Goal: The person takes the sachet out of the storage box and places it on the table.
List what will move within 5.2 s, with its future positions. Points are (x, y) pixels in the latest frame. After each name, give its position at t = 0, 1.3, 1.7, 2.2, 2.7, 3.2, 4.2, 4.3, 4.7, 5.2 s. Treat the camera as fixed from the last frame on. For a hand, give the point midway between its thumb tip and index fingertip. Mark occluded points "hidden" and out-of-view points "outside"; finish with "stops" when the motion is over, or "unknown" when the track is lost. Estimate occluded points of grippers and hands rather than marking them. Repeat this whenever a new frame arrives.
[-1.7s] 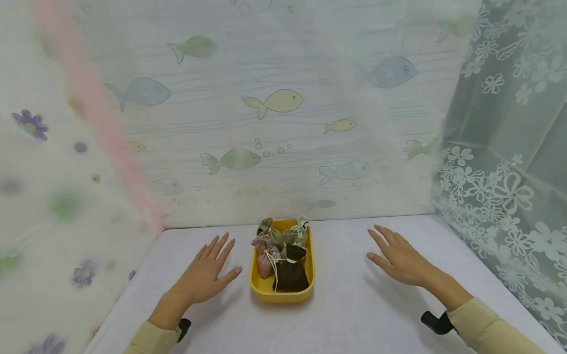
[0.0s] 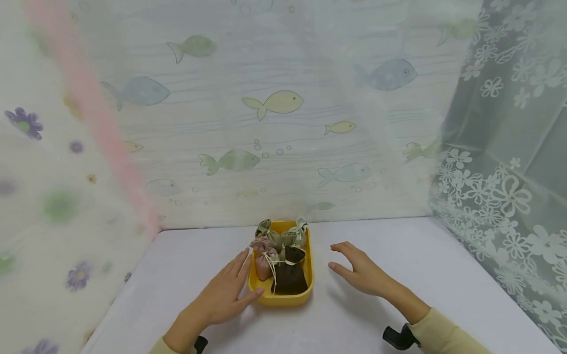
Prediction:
dark brown sachet: (290, 274) (287, 275) (283, 277) (279, 276) (280, 276) (285, 268) (315, 255) (318, 255) (332, 250) (350, 244)
right hand: (326, 256) (292, 268) (285, 271) (280, 279) (283, 274) (287, 261) (316, 250) (319, 250) (332, 243) (348, 236)

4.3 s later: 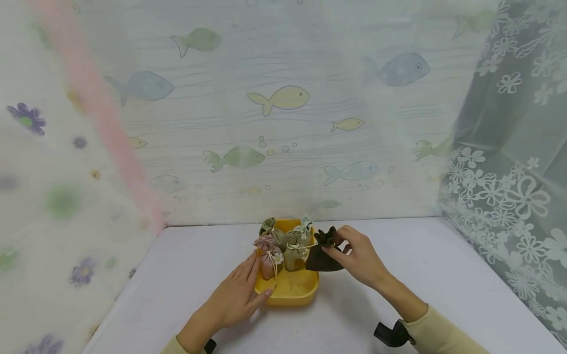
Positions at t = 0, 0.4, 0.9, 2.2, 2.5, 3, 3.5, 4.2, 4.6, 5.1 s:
dark brown sachet: (322, 254) (337, 251) (356, 245) (385, 235) (389, 237) (393, 237) (394, 239) (395, 236) stops
right hand: (324, 248) (338, 242) (355, 235) (384, 226) (388, 226) (392, 227) (394, 228) (399, 228) (402, 229) (396, 231)

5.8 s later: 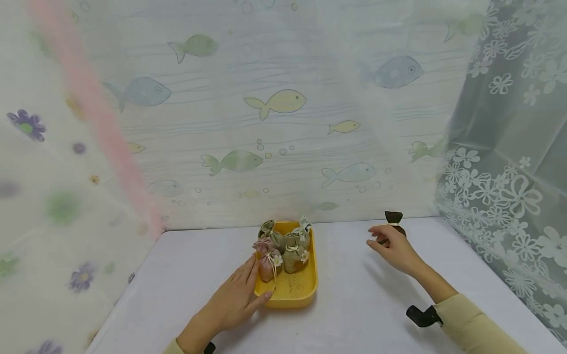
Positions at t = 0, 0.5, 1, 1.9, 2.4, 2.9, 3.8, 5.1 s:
tan sachet with flower: (294, 257) (294, 257) (294, 257) (294, 257) (291, 257) (292, 257) (303, 248) (337, 245)
right hand: (365, 236) (340, 241) (317, 245) (291, 248) (288, 249) (291, 248) (302, 240) (334, 237)

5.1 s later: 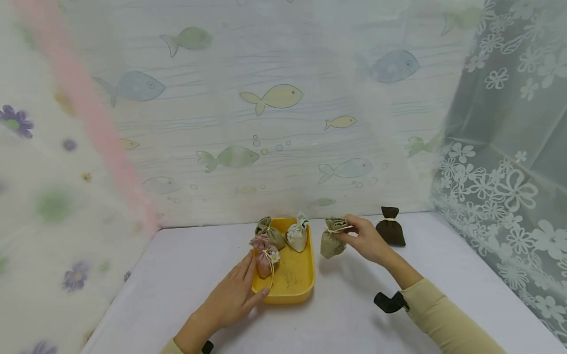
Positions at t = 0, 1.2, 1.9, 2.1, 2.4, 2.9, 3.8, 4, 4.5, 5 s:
tan sachet with flower: (332, 241) (355, 233) stops
right hand: (331, 232) (357, 225) (357, 226) (358, 224) (361, 227) (362, 233) (328, 243) (321, 243) (301, 247) (281, 248)

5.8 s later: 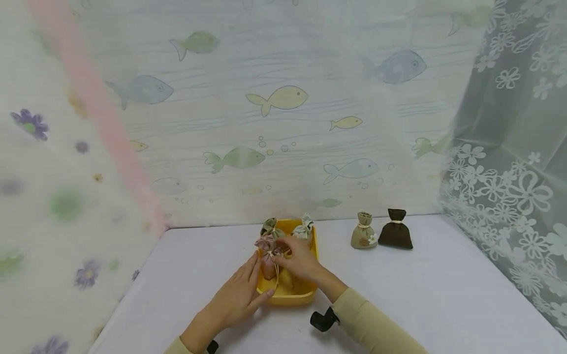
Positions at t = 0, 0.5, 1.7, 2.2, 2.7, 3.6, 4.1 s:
pink sachet: (269, 259) (272, 260) (281, 249) (292, 247) (312, 243) (362, 242) (386, 241)
right hand: (270, 250) (273, 259) (285, 248) (294, 242) (314, 238) (368, 239) (391, 239)

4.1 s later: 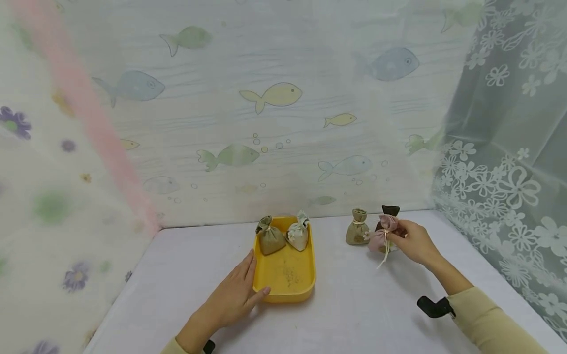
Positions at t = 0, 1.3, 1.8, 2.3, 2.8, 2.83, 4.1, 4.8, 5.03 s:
white patterned sachet: (298, 233) (298, 233) (298, 233) (298, 233) (298, 233) (298, 233) (293, 239) (282, 243) (283, 242)
right hand: (386, 235) (391, 238) (385, 242) (360, 240) (331, 236) (329, 236) (295, 231) (282, 239) (283, 238)

